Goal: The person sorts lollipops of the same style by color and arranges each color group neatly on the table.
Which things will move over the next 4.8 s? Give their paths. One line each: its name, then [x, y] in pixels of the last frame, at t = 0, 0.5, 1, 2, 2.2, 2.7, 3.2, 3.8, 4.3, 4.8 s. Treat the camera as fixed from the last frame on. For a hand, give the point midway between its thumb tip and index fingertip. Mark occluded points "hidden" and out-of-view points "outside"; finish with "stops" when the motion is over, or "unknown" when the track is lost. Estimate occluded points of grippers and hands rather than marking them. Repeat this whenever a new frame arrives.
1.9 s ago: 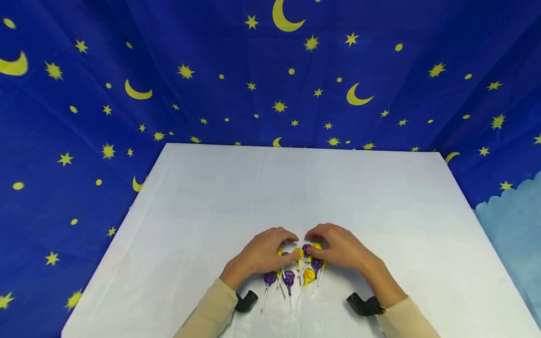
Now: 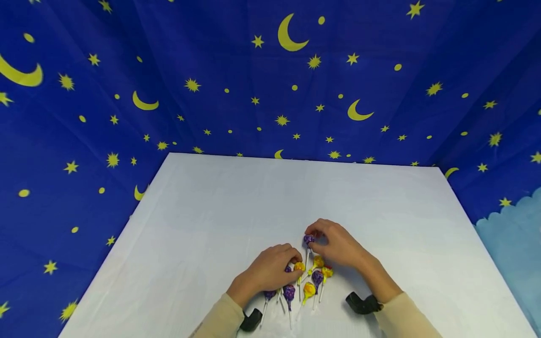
purple lollipop: [309, 241] [306, 228] [306, 214] [301, 197] [302, 194] [303, 189] stops
right hand: [305, 241] [304, 227] [303, 212] [300, 194] [300, 192] [302, 187] [302, 185] [306, 184] [310, 190] [309, 206]

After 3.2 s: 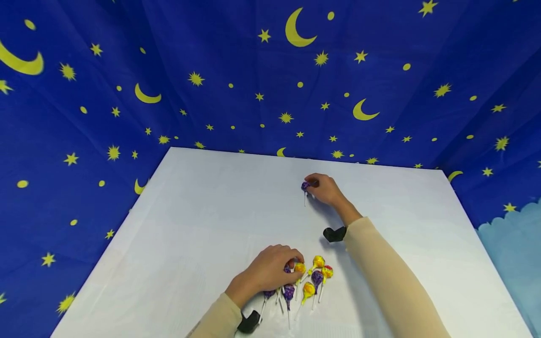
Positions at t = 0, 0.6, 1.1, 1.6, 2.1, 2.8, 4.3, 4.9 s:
yellow lollipop: [299, 269] [300, 269] [300, 268] [301, 268] [301, 270] [301, 269] [302, 269] [300, 256]
left hand: [301, 271] [302, 271] [302, 270] [302, 270] [303, 271] [302, 271] [302, 270] [300, 255]
right hand: [304, 184] [308, 183] [312, 189] [311, 205] [311, 225] [312, 242] [316, 261] [316, 261]

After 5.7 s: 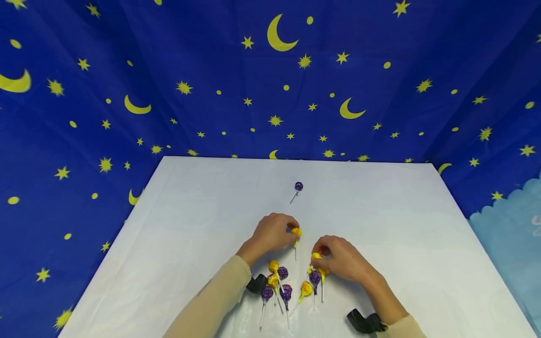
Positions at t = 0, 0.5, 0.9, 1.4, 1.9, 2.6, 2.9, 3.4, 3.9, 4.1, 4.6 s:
yellow lollipop: [296, 234] [297, 223] [298, 216] [298, 212] stops
left hand: [297, 233] [298, 222] [298, 215] [299, 210] [298, 207] [299, 207] [297, 208] [290, 216] [289, 228] [286, 234] [288, 245]

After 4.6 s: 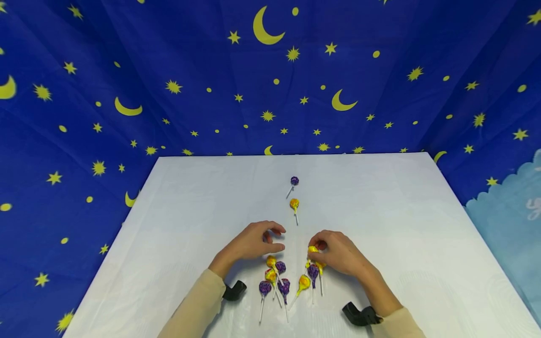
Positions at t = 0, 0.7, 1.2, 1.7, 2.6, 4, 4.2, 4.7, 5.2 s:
yellow lollipop: [313, 250] [312, 250] [312, 249] [312, 249] [311, 235] [309, 213] [308, 210] [306, 207] [304, 204]
left hand: [283, 240] [284, 263] [281, 268] [282, 265] stops
right hand: [307, 253] [306, 253] [307, 253] [307, 253] [306, 236] [307, 212] [304, 210] [302, 206] [300, 203]

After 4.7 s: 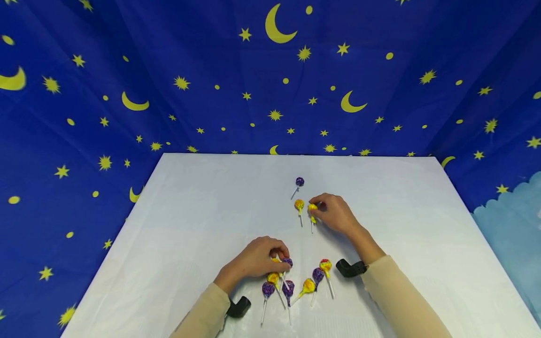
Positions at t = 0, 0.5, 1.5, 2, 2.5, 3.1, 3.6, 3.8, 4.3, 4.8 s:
purple lollipop: [287, 263] [288, 262] [287, 262] [287, 263] [288, 263] [288, 262] [289, 262] [289, 261] [288, 258] [287, 248]
right hand: [308, 207] [306, 205] [308, 200] [313, 208] [314, 226] [320, 247] [322, 262] stops

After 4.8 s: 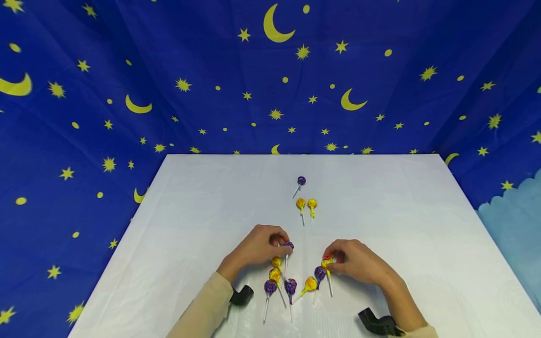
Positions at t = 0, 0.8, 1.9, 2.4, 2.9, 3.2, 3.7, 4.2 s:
purple lollipop: [288, 246] [287, 219] [285, 196] [286, 190] [290, 184] [292, 182] stops
left hand: [288, 248] [287, 219] [284, 195] [285, 190] [289, 184] [291, 181] stops

